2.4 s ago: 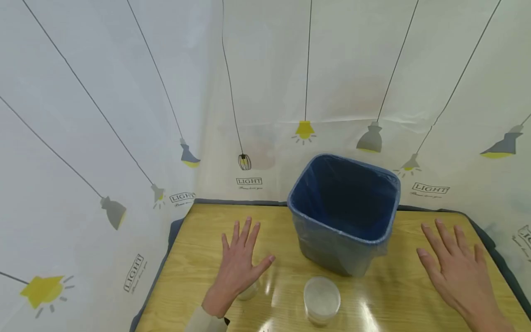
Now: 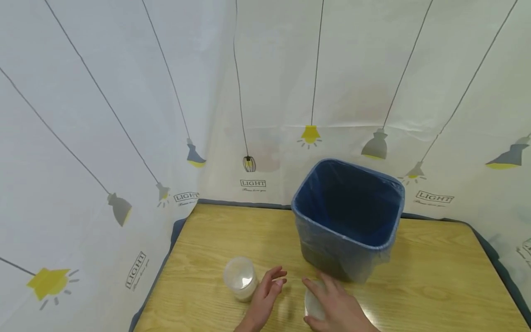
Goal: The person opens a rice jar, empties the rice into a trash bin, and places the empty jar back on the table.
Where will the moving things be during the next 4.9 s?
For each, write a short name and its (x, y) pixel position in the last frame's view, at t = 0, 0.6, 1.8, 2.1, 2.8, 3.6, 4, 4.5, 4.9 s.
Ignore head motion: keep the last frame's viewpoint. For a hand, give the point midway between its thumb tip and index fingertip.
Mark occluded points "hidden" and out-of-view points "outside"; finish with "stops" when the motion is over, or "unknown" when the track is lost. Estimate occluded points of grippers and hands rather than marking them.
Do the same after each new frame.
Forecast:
clear plastic rice jar: (315, 307) (317, 307) (329, 272) (332, 268) (330, 268) (323, 274) (323, 279) stops
clear plastic jar lid: (318, 299) (324, 298) (362, 266) (361, 261) (354, 267) (346, 268) (343, 270) (343, 275) (343, 275)
left hand: (280, 267) (282, 266) (310, 259) (326, 266) (331, 260) (328, 264) (328, 271) stops
right hand: (303, 292) (309, 285) (341, 250) (341, 243) (332, 252) (328, 251) (328, 255) (326, 267) (327, 272)

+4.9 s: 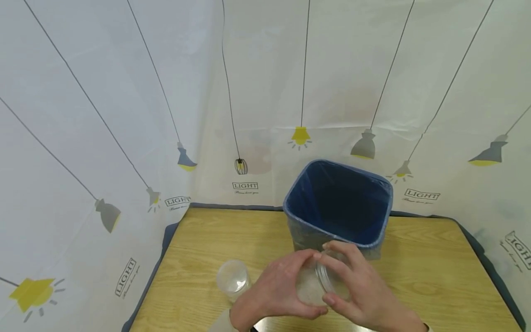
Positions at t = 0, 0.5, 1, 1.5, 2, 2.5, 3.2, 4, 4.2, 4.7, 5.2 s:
clear plastic rice jar: (314, 281) (314, 281) (313, 271) (313, 270) (312, 272) (312, 273) (315, 270) stops
left hand: (319, 274) (317, 273) (314, 265) (314, 264) (314, 265) (315, 265) (316, 264) (316, 265) (316, 265) (315, 264) (316, 260)
right hand: (318, 270) (318, 275) (326, 256) (319, 259) (320, 264) (323, 269) (326, 257) (327, 269) (328, 272) (332, 261) (326, 263)

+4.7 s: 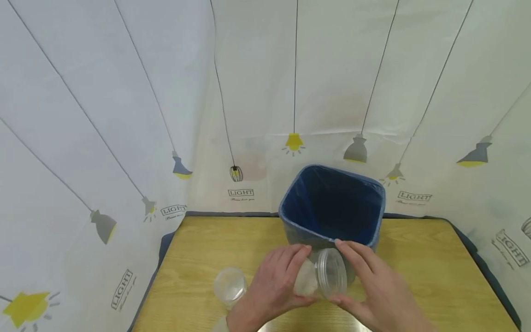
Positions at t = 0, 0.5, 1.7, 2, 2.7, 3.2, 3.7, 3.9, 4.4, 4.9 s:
clear plastic rice jar: (310, 276) (310, 273) (314, 274) (315, 272) (311, 273) (311, 269) (313, 268) (312, 268) (307, 261) (300, 259)
clear plastic jar lid: (332, 274) (333, 270) (336, 271) (337, 269) (333, 271) (332, 266) (336, 266) (335, 266) (369, 259) (405, 249)
left hand: (312, 267) (313, 264) (317, 266) (316, 263) (313, 264) (311, 262) (314, 261) (313, 261) (304, 257) (298, 254)
right hand: (327, 264) (322, 266) (325, 259) (323, 258) (321, 267) (325, 256) (324, 253) (324, 255) (361, 250) (397, 239)

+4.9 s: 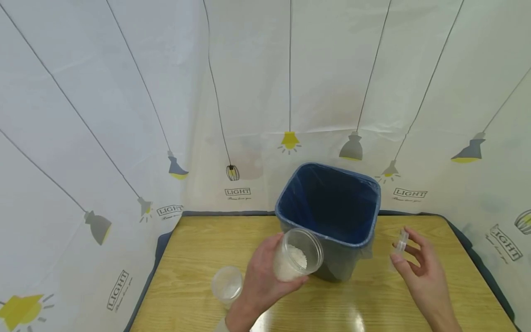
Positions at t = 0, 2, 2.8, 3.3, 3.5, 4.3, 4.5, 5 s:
clear plastic rice jar: (296, 256) (287, 251) (277, 218) (276, 201) (277, 202) (277, 199) stops
clear plastic jar lid: (401, 245) (400, 288) stops
left hand: (295, 252) (287, 248) (275, 216) (274, 201) (275, 199) (277, 196) stops
right hand: (393, 235) (385, 265) (371, 211) (370, 210) stops

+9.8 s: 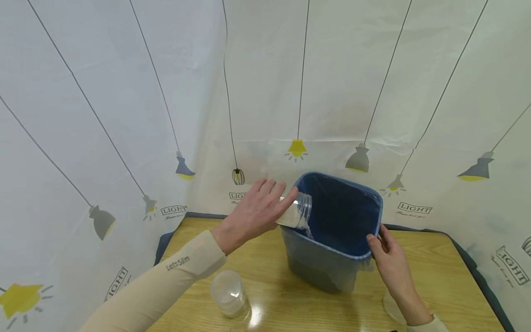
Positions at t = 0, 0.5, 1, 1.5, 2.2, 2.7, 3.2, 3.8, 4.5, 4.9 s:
left hand: (286, 207) (287, 204) (286, 204) (286, 203) (286, 200) (286, 195) (287, 197) (289, 199) (292, 202) (292, 203)

